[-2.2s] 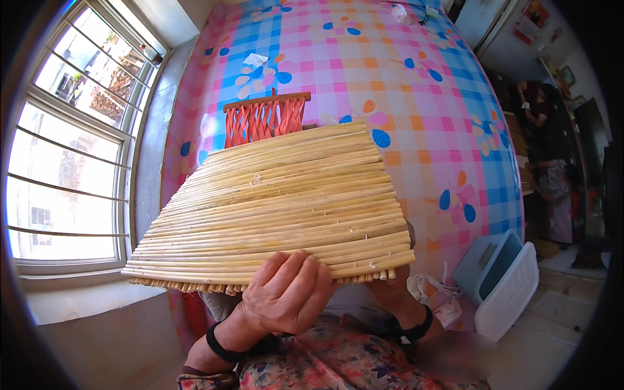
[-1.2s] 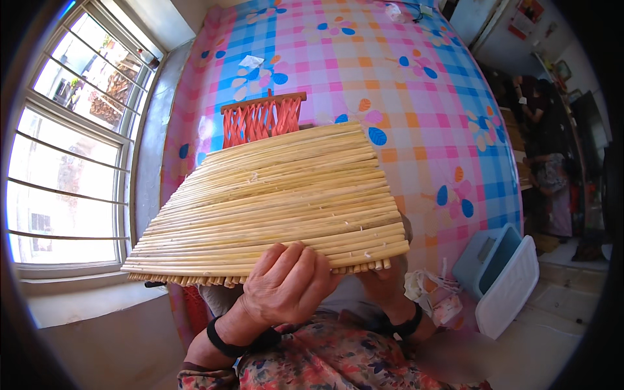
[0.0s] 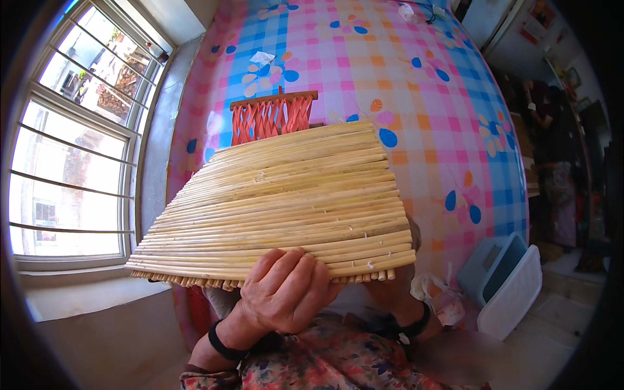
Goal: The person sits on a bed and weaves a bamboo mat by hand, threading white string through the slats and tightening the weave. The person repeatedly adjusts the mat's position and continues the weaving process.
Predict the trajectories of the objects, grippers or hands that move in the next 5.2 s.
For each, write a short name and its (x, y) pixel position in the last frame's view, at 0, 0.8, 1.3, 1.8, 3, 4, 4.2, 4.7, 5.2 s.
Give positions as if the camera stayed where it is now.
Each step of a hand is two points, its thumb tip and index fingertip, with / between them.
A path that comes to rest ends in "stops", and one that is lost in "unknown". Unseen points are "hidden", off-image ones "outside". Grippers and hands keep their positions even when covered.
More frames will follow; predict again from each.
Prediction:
bamboo slat mat: (287, 205) (284, 200) (285, 200) (288, 201) (272, 209) (234, 242) (226, 249) (215, 253) (217, 261)
left hand: (332, 274)/(322, 265) (332, 262)/(319, 253) (333, 266)/(320, 258) (335, 271)/(323, 261) (329, 273)/(323, 261) (294, 305)/(286, 300) (290, 315)/(279, 310) (274, 320)/(264, 311) (270, 321)/(258, 317)
right hand: (352, 267)/(359, 246) (348, 262)/(355, 233) (345, 268)/(349, 243) (346, 273)/(350, 248) (348, 267)/(345, 254) (301, 303)/(303, 293) (280, 310)/(283, 299) (267, 313)/(271, 308) (235, 304)/(243, 307)

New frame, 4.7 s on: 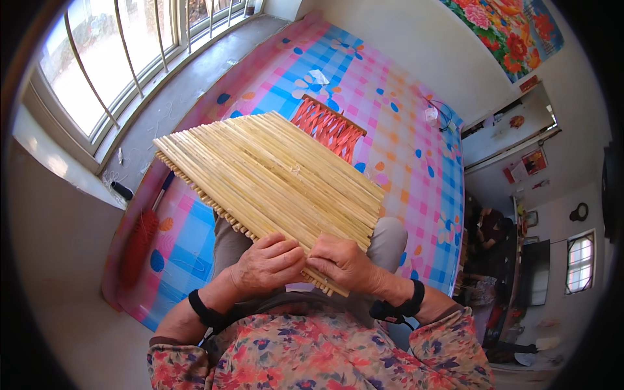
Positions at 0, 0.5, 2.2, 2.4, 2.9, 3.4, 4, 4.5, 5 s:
needle with white string: hidden (311, 229) (317, 268) (305, 255) (324, 269) (315, 279) (330, 265) (301, 274) (296, 275)
left hand: (299, 277)/(303, 262) (300, 275)/(300, 264) (292, 278)/(300, 264) (290, 278)/(299, 265) (292, 274)/(301, 265) (290, 279)/(300, 267) (280, 265)/(290, 253) (273, 265)/(280, 252) (273, 265)/(279, 253)
right hand: (308, 263)/(313, 260) (310, 237)/(310, 244) (310, 260)/(308, 260) (309, 250)/(300, 254) (327, 265)/(328, 256) (319, 282)/(321, 288) (347, 246)/(333, 239) (313, 278)/(304, 270) (313, 281)/(307, 275)

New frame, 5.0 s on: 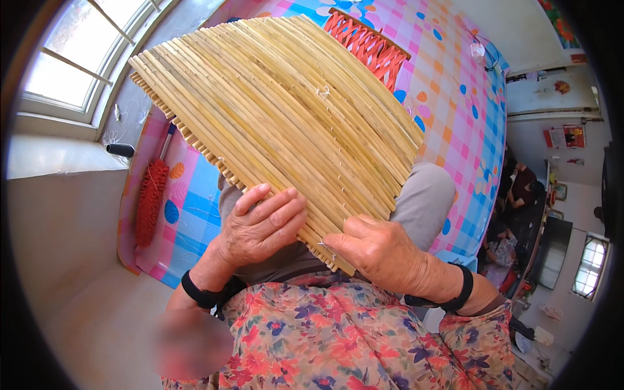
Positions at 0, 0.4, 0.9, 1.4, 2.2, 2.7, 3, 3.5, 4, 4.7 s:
needle with white string: (323, 244) (324, 245) (324, 241) (326, 240) (329, 239) (339, 241) stops
left hand: (293, 227)/(301, 214) (295, 229)/(304, 213) (298, 228)/(304, 215) (300, 231)/(306, 215) (308, 231)/(317, 216) (314, 232)/(318, 221) (316, 235)/(317, 226) (317, 235)/(320, 219) (317, 235)/(318, 221) (308, 238)/(318, 221)
right hand: (344, 252)/(337, 244) (346, 254)/(340, 247) (348, 253)/(345, 247) (341, 255)/(341, 251) (357, 246)/(349, 238) (373, 258)/(370, 255) (372, 259)/(371, 258) (363, 259)/(366, 259) (365, 258)/(356, 249) (363, 253)/(355, 247)

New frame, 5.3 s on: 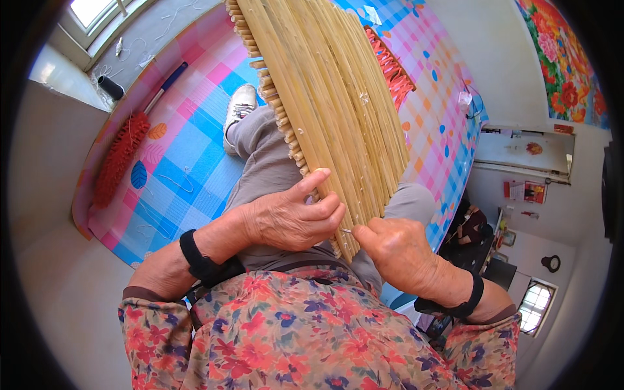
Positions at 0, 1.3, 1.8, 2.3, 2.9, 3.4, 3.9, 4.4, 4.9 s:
bamboo slat mat: (331, 109) (387, 96) (460, 180) (399, 144) (339, 119) stops
needle with white string: (347, 231) (436, 208) (511, 183) (448, 176) (391, 172) (378, 210) (372, 211) hidden hidden
left hand: (316, 228)/(330, 213) (393, 201)/(419, 182) (488, 179)/(512, 164) (470, 91)/(460, 90) (410, 138)/(402, 137) (390, 166)/(394, 156) (382, 163)/(390, 149) (381, 169)/(388, 154) (385, 166)/(397, 153)
right hand: (370, 245)/(362, 237) (458, 214)/(448, 201) (515, 180)/(519, 170) (474, 120)/(472, 110) (403, 181)/(400, 175) (388, 211)/(383, 205) (385, 211)/(375, 202) (384, 215)/(374, 205) (378, 215)/(375, 206)

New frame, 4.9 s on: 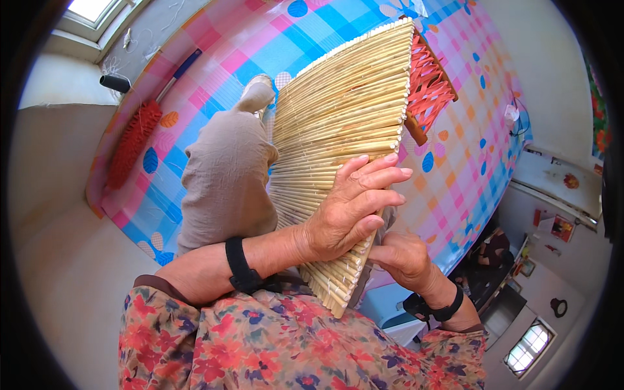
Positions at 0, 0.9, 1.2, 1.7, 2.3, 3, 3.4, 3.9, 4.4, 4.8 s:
bamboo slat mat: (331, 151) (337, 150) (339, 148) (337, 151) (332, 152) (335, 153) (334, 152) (335, 196) (369, 243) (355, 236)
needle with white string: hidden (372, 269) (372, 266) (372, 260) (372, 253) hidden hidden hidden hidden (427, 269)
left hand: (379, 218)/(402, 199) (380, 222)/(396, 201) (377, 214)/(390, 202) (376, 211)/(390, 203) (380, 215)/(393, 205) (381, 215)/(394, 203) (385, 209)/(395, 200) (383, 211)/(423, 188) (416, 233)/(427, 207) (415, 229)/(416, 205)
right hand: (368, 260)/(363, 252) (378, 250)/(379, 215) (432, 248)/(435, 218) (370, 251)/(360, 244) (372, 256)/(368, 250) (370, 254)/(371, 235) (349, 262)/(382, 217) (402, 262)/(431, 227) (451, 264)/(472, 254) (443, 277)/(450, 277)

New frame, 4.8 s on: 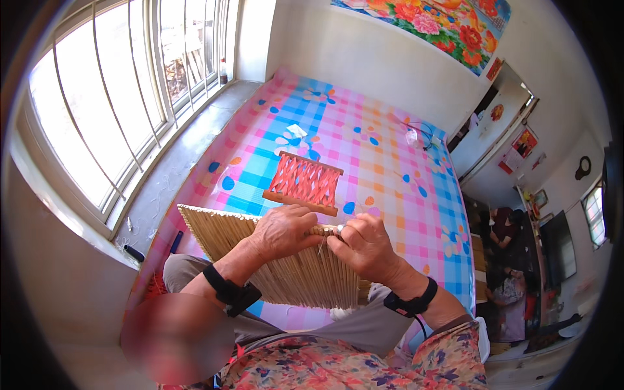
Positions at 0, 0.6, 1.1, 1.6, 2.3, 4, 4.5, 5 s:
bamboo slat mat: (291, 261) (287, 257) (306, 249) (309, 244) (311, 253) (315, 248) stops
needle with white string: (323, 244) (328, 220) (336, 218) (336, 218) (331, 229) (383, 244) (375, 247) (383, 237)
left hand: (318, 240)/(306, 228) (321, 218)/(311, 212) (329, 208)/(311, 203) (329, 211)/(312, 205) (323, 203)/(309, 203) (334, 236)/(331, 230) (339, 239)/(335, 233) (335, 237)/(333, 226)
right hand: (340, 242)/(334, 236) (335, 238)/(328, 234) (442, 191)/(450, 177) (352, 232)/(351, 222) (337, 259)/(337, 256) (402, 237)/(395, 231) (400, 240)/(395, 233) (393, 240)/(393, 233)

